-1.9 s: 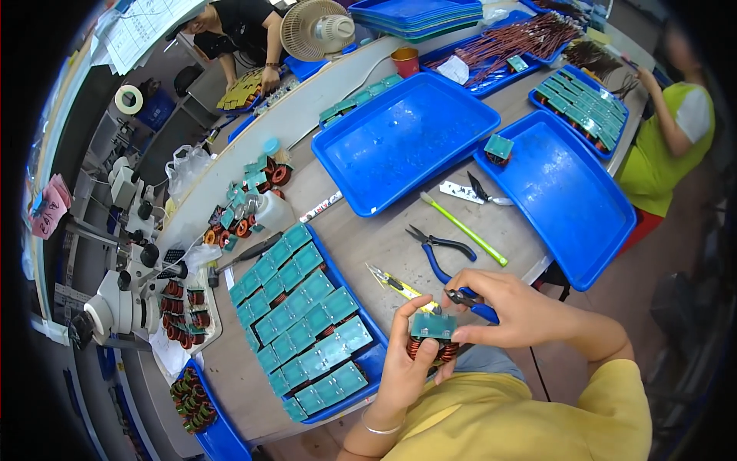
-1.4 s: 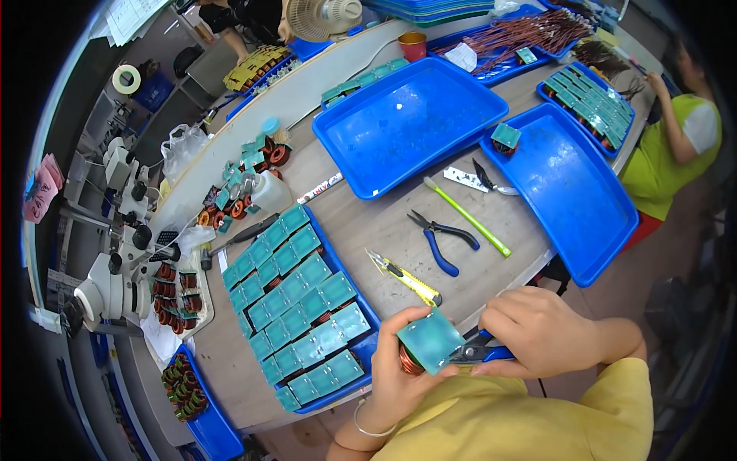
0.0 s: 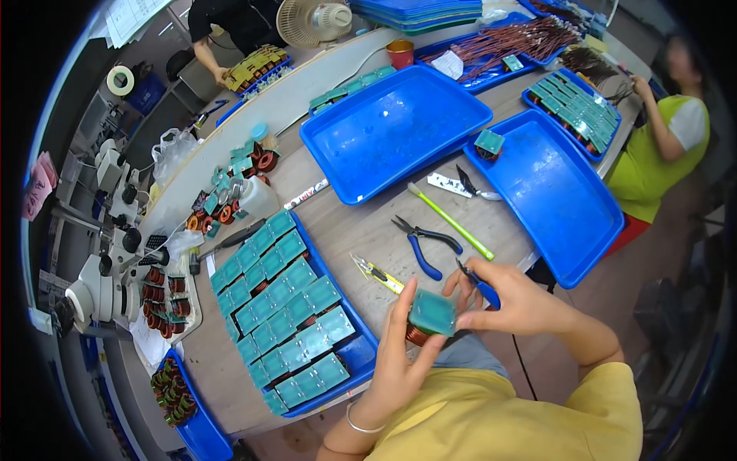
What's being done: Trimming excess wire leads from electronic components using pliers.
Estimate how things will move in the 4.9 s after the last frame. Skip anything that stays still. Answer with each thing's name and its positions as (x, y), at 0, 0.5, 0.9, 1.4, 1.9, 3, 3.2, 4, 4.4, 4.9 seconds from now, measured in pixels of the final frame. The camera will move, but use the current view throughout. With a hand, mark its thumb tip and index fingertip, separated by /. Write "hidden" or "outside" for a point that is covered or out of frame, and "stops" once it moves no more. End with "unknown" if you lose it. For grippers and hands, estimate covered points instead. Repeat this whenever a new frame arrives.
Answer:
blue-handled flush cutters: (480, 286) (480, 284) (562, 155) (514, 118) (490, 128) (519, 165) (500, 132) (526, 122) (464, 260) (403, 328)
copper coil on green board: (432, 316) (439, 313) (532, 165) (510, 136) hidden (501, 139) stops
copper coil on green board: (488, 144) (488, 144) (488, 144) (488, 144) (492, 137) (504, 174) (495, 138) (472, 163) stops
left hand: (444, 335)/(408, 279) (452, 335)/(418, 285) (361, 346)/(345, 310) (358, 342)/(340, 309) (361, 339)/(349, 311) (441, 315)/(418, 279) (363, 337)/(347, 315) (360, 376)/(327, 346) (349, 379)/(321, 362) (327, 393)/(322, 331)
right hand: (461, 322)/(468, 292) (453, 323)/(457, 289) (538, 172)/(556, 157) (506, 139)/(524, 122) (490, 155)/(496, 132) (494, 193)/(511, 162) (489, 156)/(506, 134) (511, 125)/(527, 124) (461, 267)/(445, 252) (390, 358)/(381, 332)

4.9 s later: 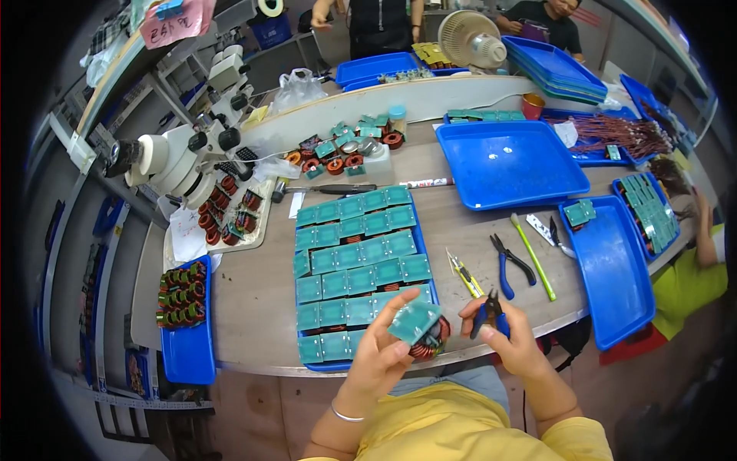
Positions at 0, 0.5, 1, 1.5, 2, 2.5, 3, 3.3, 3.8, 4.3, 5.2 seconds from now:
blue-handled flush cutters: (492, 313) (501, 326) (498, 329) (501, 342) (513, 325) (512, 337) (506, 345) (494, 374) (496, 375) (498, 371) (499, 378)
copper coil on green board: (418, 325) (459, 338) (463, 348) (466, 350) (451, 344) (443, 346) (439, 354) (448, 347) (452, 355) (459, 352) (474, 352)
left hand: (412, 345)/(413, 294) (427, 351)/(448, 324) (424, 353)/(459, 332) (448, 385)/(455, 333) (426, 347)/(459, 326) (426, 374)/(458, 334) (384, 375)/(460, 352) (467, 389)/(451, 331) (478, 394)/(449, 333) (480, 390)/(458, 331) (484, 392)/(473, 330)
right hand: (475, 334)/(465, 314) (464, 361)/(474, 321) (468, 372)/(465, 320) (465, 379)/(471, 329) (508, 343)/(503, 318) (504, 354)/(503, 325) (496, 364)/(497, 331) (487, 398)/(500, 356) (490, 397)/(508, 356) (492, 390)/(513, 358) (493, 399)/(511, 361)

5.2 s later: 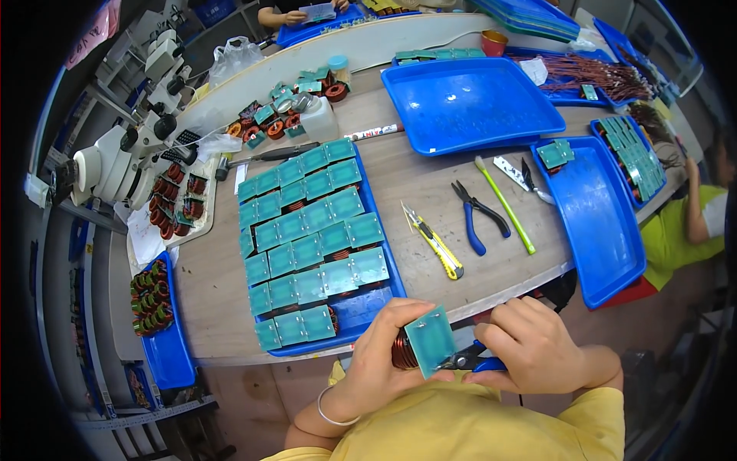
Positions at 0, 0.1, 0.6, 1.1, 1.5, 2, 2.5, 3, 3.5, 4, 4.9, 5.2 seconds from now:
blue-handled flush cutters: (471, 360) (471, 363) (484, 343) (479, 339) (480, 336) (477, 334) (471, 337) (503, 313) (496, 311) (520, 341) (540, 318) (508, 362)
copper coil on green board: (427, 342) (429, 345) (429, 348) (435, 359) (437, 357) (439, 349) (437, 348) (404, 326) (439, 328) (486, 345) (495, 356) (483, 376)
left hand: (455, 376)/(431, 307) (456, 390)/(430, 313) (453, 399)/(431, 319) (454, 406)/(442, 327) (460, 399)/(444, 323) (456, 410)/(443, 324) (462, 399)/(446, 321) (409, 353)/(426, 306) (385, 311)/(466, 336) (416, 339)/(489, 341) (402, 345)/(477, 366) (374, 319)/(452, 350)
right hand: (466, 384)/(484, 338) (468, 386)/(485, 340) (470, 370)/(491, 327) (468, 360)/(496, 323) (471, 362)/(491, 322) (466, 363)/(490, 320) (464, 363)/(490, 323) (477, 346)/(496, 308) (470, 339)/(478, 304) (492, 359)/(510, 339) (512, 339)/(521, 318) (493, 390)/(498, 357)

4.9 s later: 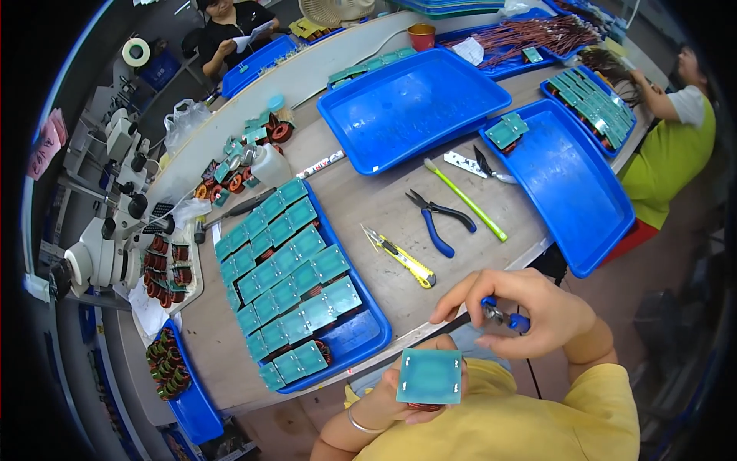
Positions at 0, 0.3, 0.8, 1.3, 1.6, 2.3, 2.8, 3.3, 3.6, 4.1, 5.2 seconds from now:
blue-handled flush cutters: (504, 317) (471, 371) (479, 308) (485, 314) (489, 320) (491, 320) (483, 338) (573, 124) (548, 118) (496, 220) (476, 326)
copper coil on green board: (430, 378) (426, 390) (437, 357) (425, 365) (426, 366) (401, 367) (449, 354) (561, 127) (531, 121) (523, 119) (523, 119)
copper coil on green board: (342, 295) (342, 295) (342, 295) (342, 295) (342, 295) (342, 295) (342, 295) (350, 303) (344, 310) (389, 340) (379, 375)
left hand: (367, 369)/(459, 371) (353, 345)/(437, 358) (391, 375)/(449, 325) (379, 385)/(437, 328) (404, 395)/(411, 321) (436, 410)/(386, 339) (443, 390)/(443, 344) (361, 320)/(342, 289) (365, 323)/(333, 294) (391, 375)/(370, 299) (355, 404)/(415, 342)
right hand: (481, 343)/(481, 322) (463, 399)/(455, 370) (445, 372)/(459, 314) (446, 375)/(454, 318) (454, 378)/(464, 328) (449, 383)/(462, 330) (468, 372)/(464, 336) (554, 131)/(574, 117) (525, 121)/(545, 112) (494, 234)/(480, 219) (440, 371)/(430, 314)

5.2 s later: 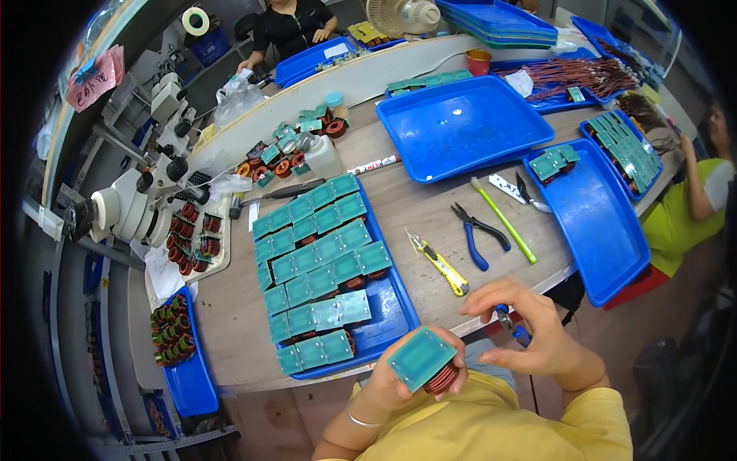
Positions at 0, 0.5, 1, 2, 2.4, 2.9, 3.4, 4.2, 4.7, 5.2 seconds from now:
blue-handled flush cutters: (512, 326) (499, 328) (509, 321) (484, 350) (485, 353) (482, 343) (483, 352) (483, 358) (495, 331) (492, 335)
copper coil on green board: (423, 361) (438, 363) (442, 333) (423, 342) (430, 344) (438, 331) (450, 338) (454, 342) (457, 359) (455, 360)
left hand: (397, 387)/(453, 337) (397, 394)/(464, 338) (423, 358)/(442, 305) (458, 361)/(420, 308) (465, 367)/(427, 313) (463, 358)/(437, 309) (470, 371)/(448, 314) (475, 375)/(452, 317) (477, 401)/(459, 329) (472, 395)/(459, 328)
right hand: (473, 366)/(474, 310) (464, 387)/(469, 335) (460, 358)/(484, 308) (479, 378)/(498, 329) (480, 375)/(499, 330) (479, 361)/(503, 329) (476, 375)/(497, 333) (477, 379)/(500, 342) (486, 353)/(508, 316) (481, 354)/(509, 321)

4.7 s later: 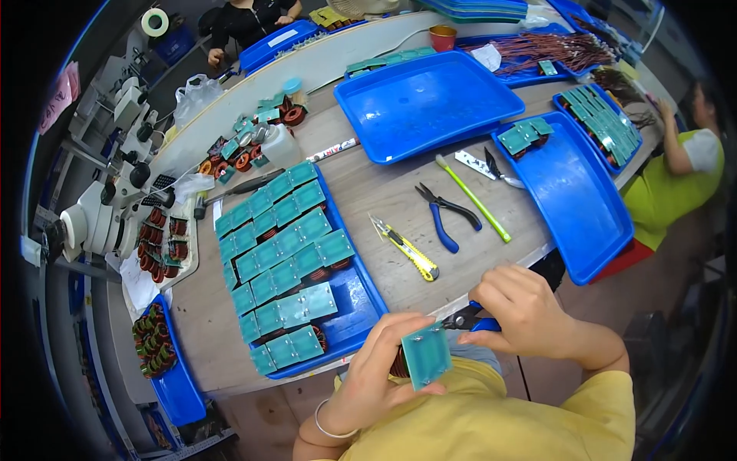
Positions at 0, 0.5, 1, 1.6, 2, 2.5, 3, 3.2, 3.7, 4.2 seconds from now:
blue-handled flush cutters: (469, 319) (465, 324) (460, 321) (455, 330) (453, 328) (501, 317) (585, 132) (582, 135) (573, 143) (506, 297)
copper coil on green board: (424, 356) (422, 357) (418, 352) (424, 354) (424, 351) (466, 319) (573, 132) (551, 126) stops
copper coil on green board: (319, 300) (319, 300) (319, 300) (319, 300) (319, 300) (319, 300) (323, 303) (318, 314) (380, 311) (410, 338)
left hand: (453, 397)/(427, 321) (448, 390)/(426, 320) (448, 393)/(419, 318) (454, 393)/(428, 322) (452, 385)/(429, 320) (451, 364)/(426, 284) (327, 323)/(308, 294) (332, 330)/(307, 304) (388, 334)/(382, 280) (416, 363)/(412, 298)
right hand: (460, 344)/(482, 302) (455, 345)/(483, 308) (451, 342)/(479, 311) (447, 357)/(472, 311) (444, 352)/(473, 316) (475, 340)/(488, 304) (563, 130)/(587, 131) (539, 129)/(565, 126) (566, 129)/(564, 132) (495, 324)/(478, 282)

